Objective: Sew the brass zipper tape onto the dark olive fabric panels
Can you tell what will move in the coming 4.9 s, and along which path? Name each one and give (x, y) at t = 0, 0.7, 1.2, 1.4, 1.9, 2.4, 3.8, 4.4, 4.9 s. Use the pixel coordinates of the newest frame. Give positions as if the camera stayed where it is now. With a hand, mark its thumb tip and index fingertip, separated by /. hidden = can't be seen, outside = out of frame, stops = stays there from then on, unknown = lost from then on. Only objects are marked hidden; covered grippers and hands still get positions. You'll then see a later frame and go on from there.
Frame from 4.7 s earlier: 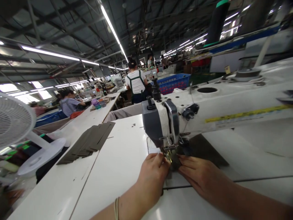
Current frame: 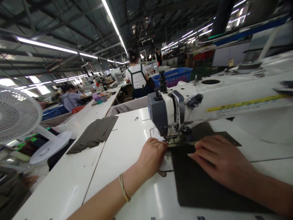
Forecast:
dark olive fabric panel with brass zipper: (204, 171) (205, 166) (210, 168) (204, 164) (206, 160) (206, 152) (192, 182) (194, 183) (219, 186)
left hand: (166, 150)/(170, 149) (169, 152)/(170, 152) (169, 151)/(170, 153) (170, 150)/(170, 152) (169, 148)/(168, 150) (167, 148)/(167, 150) (178, 185)/(181, 177) (187, 159)/(188, 158) (179, 192)/(181, 197)
right hand: (192, 150)/(191, 154) (181, 152)/(175, 151) (178, 153)/(171, 146) (179, 153)/(170, 147) (177, 150)/(169, 144) (181, 144)/(173, 148) (227, 184)/(215, 186) outside/(184, 210) (226, 153)/(208, 145)

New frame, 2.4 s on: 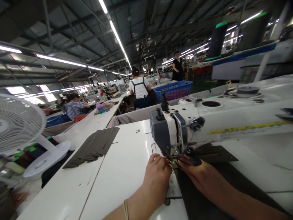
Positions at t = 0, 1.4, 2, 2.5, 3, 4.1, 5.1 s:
dark olive fabric panel with brass zipper: (215, 177) (202, 216) outside outside (219, 202) (205, 207) (208, 207)
left hand: (171, 168)/(171, 170) (186, 219)/(188, 208) (195, 187)/(195, 186) outside (176, 189)/(180, 190) (177, 184)/(183, 178) (175, 184)/(183, 177)
right hand: (187, 166)/(177, 169) outside outside (238, 181)/(217, 168) (219, 157)/(209, 156) (192, 177)/(178, 167) (198, 190)/(184, 182)

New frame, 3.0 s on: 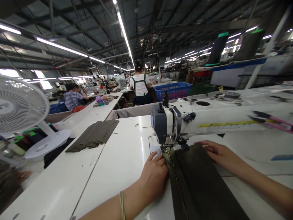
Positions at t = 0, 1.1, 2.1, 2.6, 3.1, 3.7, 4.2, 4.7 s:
dark olive fabric panel with brass zipper: (199, 180) (188, 182) (190, 182) (200, 180) (192, 169) (186, 167) (185, 165) (191, 162)
left hand: (166, 171)/(170, 172) (168, 167)/(173, 163) (166, 167)/(173, 162) (175, 182)/(177, 177) (171, 177)/(174, 175) (169, 165)/(171, 162) (166, 161)/(169, 162) (169, 174)/(172, 169)
right hand: (204, 148)/(197, 147) (181, 161)/(170, 155) (184, 170)/(174, 165) (190, 206)/(180, 197) (179, 165)/(170, 158) (175, 153)/(170, 152) (175, 149)/(171, 152) (181, 184)/(170, 168)

